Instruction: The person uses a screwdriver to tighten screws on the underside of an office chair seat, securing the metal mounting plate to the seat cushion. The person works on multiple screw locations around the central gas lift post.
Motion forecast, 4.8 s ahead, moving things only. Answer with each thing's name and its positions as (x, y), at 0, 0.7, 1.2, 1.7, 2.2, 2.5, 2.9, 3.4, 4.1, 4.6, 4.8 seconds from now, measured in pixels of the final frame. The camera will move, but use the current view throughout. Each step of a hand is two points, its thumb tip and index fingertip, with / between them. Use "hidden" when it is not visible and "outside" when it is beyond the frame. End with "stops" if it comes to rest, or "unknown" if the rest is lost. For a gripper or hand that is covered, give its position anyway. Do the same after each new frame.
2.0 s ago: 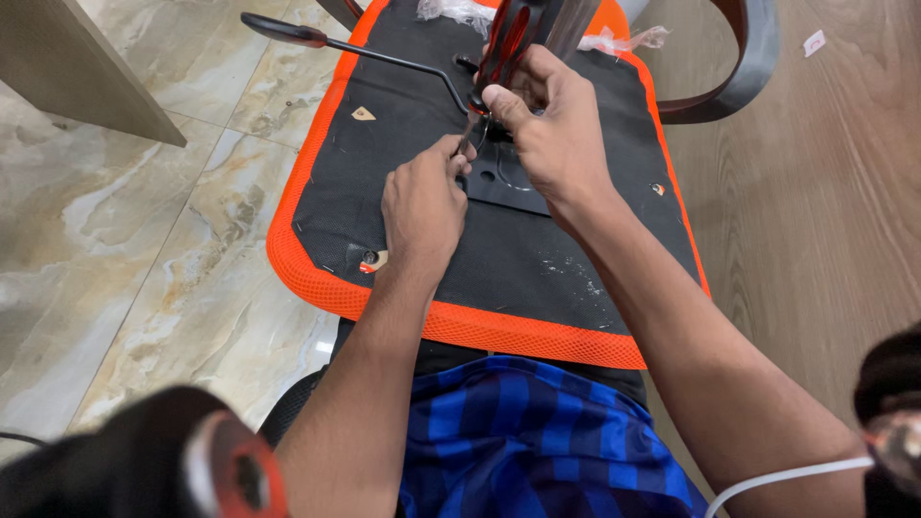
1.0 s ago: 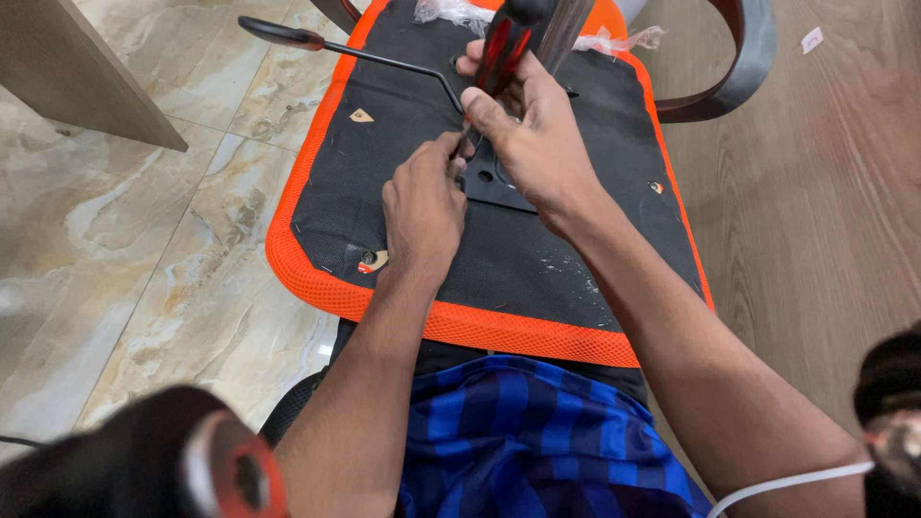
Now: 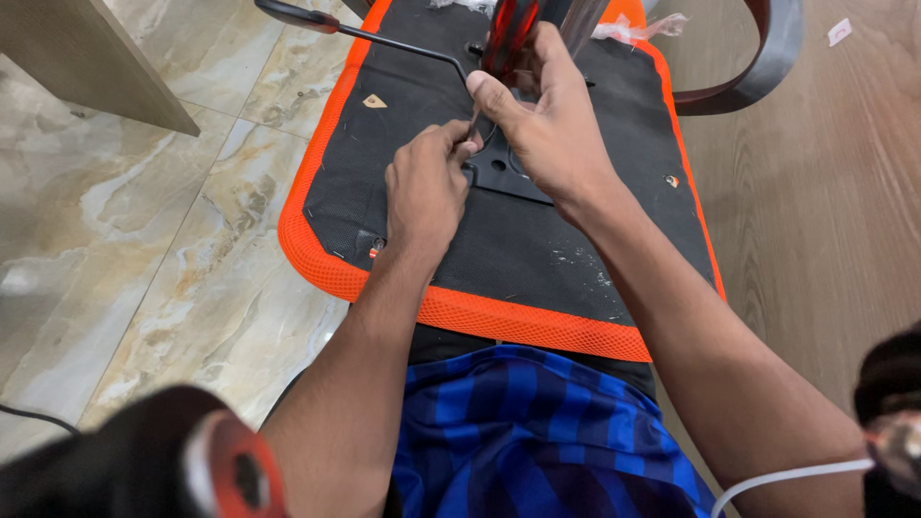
red and black screwdriver: (498, 62) (518, 57) (496, 60) (511, 61) (496, 67) (496, 69) (513, 73) (495, 67) (508, 68) (522, 73) (520, 80)
right hand: (476, 79)/(494, 38) (504, 59)/(507, 13) (464, 69)/(482, 37) (475, 79)/(505, 49) (464, 86)/(502, 67) (479, 92)/(477, 48) (475, 88)/(505, 47) (479, 80)/(504, 57) (482, 80)/(516, 55) (502, 79)/(512, 61) (487, 87)/(515, 57)

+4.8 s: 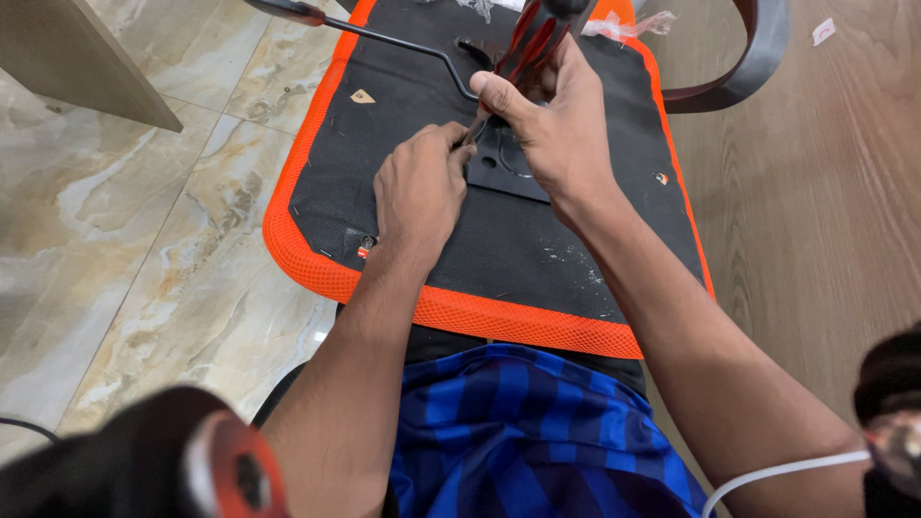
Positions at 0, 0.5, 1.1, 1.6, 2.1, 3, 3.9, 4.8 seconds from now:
red and black screwdriver: (511, 72) (494, 58) (484, 51) (479, 51) (478, 51) (477, 48) (474, 77) (618, 111)
left hand: (469, 147)/(465, 146) (466, 134)/(464, 128) (465, 130)/(464, 137) (460, 134)/(460, 147) (465, 133)/(461, 138) (465, 135)/(461, 143) (468, 136)/(458, 141) (601, 165)/(596, 160)
right hand: (477, 79)/(506, 49) (471, 64)/(478, 48) (474, 54)/(470, 25) (473, 55)/(464, 18) (463, 47)/(462, 23) (464, 51)/(463, 21) (467, 47)/(467, 47) (619, 73)/(617, 78)

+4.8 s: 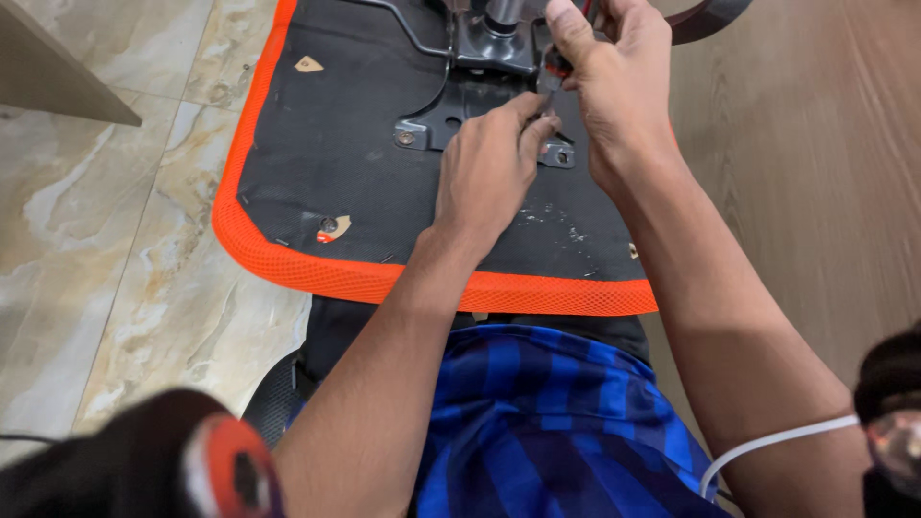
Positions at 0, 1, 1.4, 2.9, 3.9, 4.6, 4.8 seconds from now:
red and black screwdriver: (561, 55) (761, 28) (754, 26) outside (750, 4) (745, 15) (723, 13)
left hand: (551, 118)/(546, 113) (615, 166)/(619, 161) (615, 166)/(619, 163) (688, 58)/outside (722, 39)/(727, 19) (713, 53)/(726, 9) (717, 43)/(698, 21)
right hand: (555, 9)/(555, 16) (753, 12)/(766, 6) (740, 14)/(753, 10) (711, 17)/(714, 4) outside outside outside

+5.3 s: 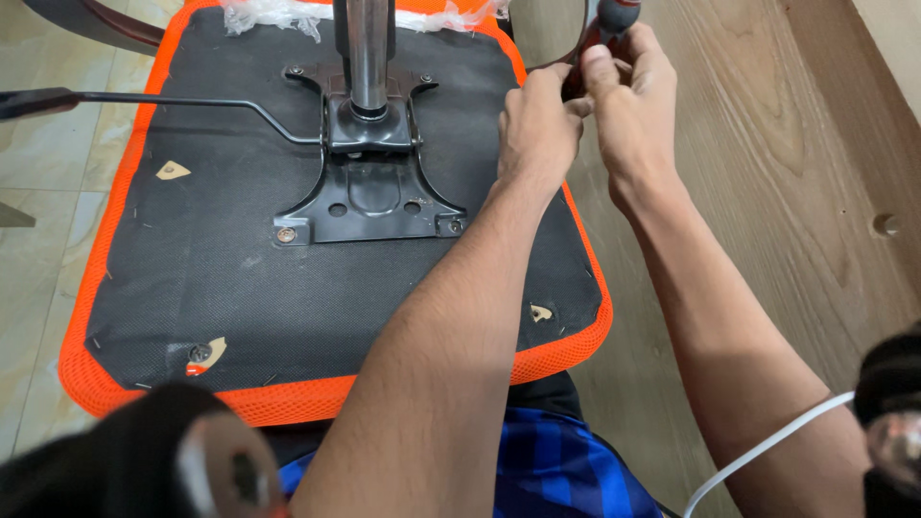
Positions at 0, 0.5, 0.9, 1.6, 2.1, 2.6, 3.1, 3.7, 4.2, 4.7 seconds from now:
red and black screwdriver: (583, 72) (602, 81) (591, 76) (594, 82) (584, 70) (603, 82) (602, 92) (602, 87) (583, 86) (587, 87)
left hand: (584, 100)/(572, 65) (566, 135)/(572, 125) (556, 138)/(557, 118) (574, 166)/(558, 123) (577, 118)/(569, 78) (581, 157)/(560, 114) (540, 202)/(533, 166) (549, 216)/(542, 162) (536, 193)/(538, 158) (545, 196)/(540, 159)
right hand: (594, 52)/(590, 31) (625, 59)/(621, 37) (582, 87)/(586, 67) (581, 95)/(609, 66) (590, 92)/(567, 64) (611, 79)/(621, 50) (595, 56)/(595, 72) (602, 51)/(601, 59) (583, 71)/(590, 55) (594, 86)/(603, 48)

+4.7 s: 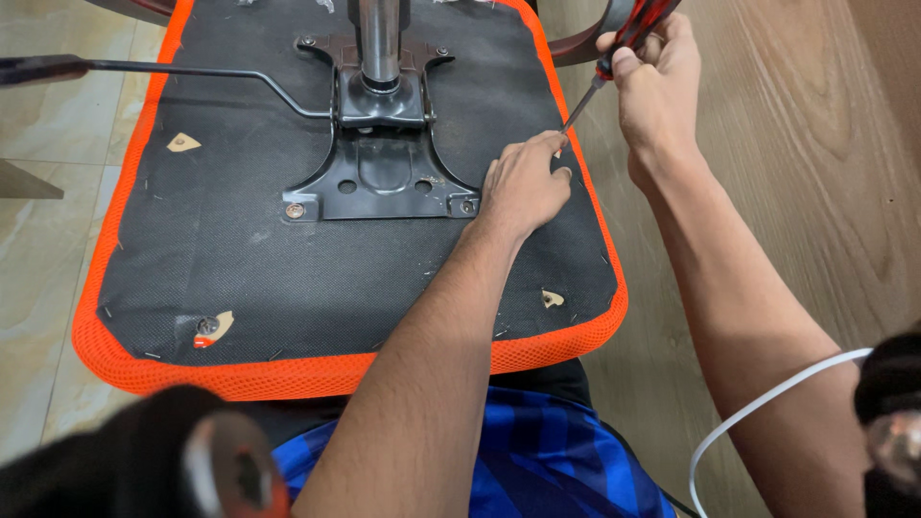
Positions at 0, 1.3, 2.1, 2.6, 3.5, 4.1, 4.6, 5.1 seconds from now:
red and black screwdriver: (613, 58) (607, 60) (622, 56) (618, 45) (632, 43) (631, 53) (627, 60) (596, 51)
left hand: (565, 174)/(560, 135) (563, 130)/(565, 120) (575, 137)/(571, 105) (591, 161)/(562, 101) (600, 168)/(567, 92) (591, 172)/(568, 96) (585, 170)/(572, 100) (548, 108)/(544, 117)
right hand: (621, 56)/(632, 15) (606, 49)/(619, 29) (605, 50)/(614, 43) (616, 61)/(622, 27) (609, 54)/(624, 24) (618, 44)/(622, 31) (616, 49)/(620, 36) (596, 51)/(592, 44)

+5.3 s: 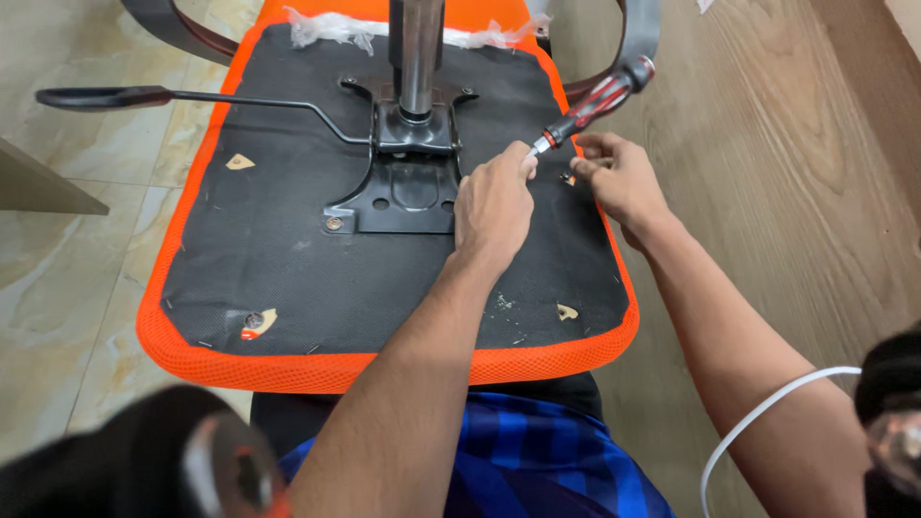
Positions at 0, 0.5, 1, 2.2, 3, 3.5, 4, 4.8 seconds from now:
red and black screwdriver: (570, 125) (545, 160) (540, 155) (531, 168) stops
left hand: (529, 160)/(522, 173) (506, 187)/(502, 198) (503, 185)/(498, 198) (496, 192)/(491, 201) stops
right hand: (573, 163)/(576, 146) (584, 183)/(574, 174) (571, 179)/(577, 181) (567, 179)/(582, 172) (571, 179)/(577, 167) (569, 175)/(581, 157) (563, 178)/(589, 160) (581, 184)/(566, 172)

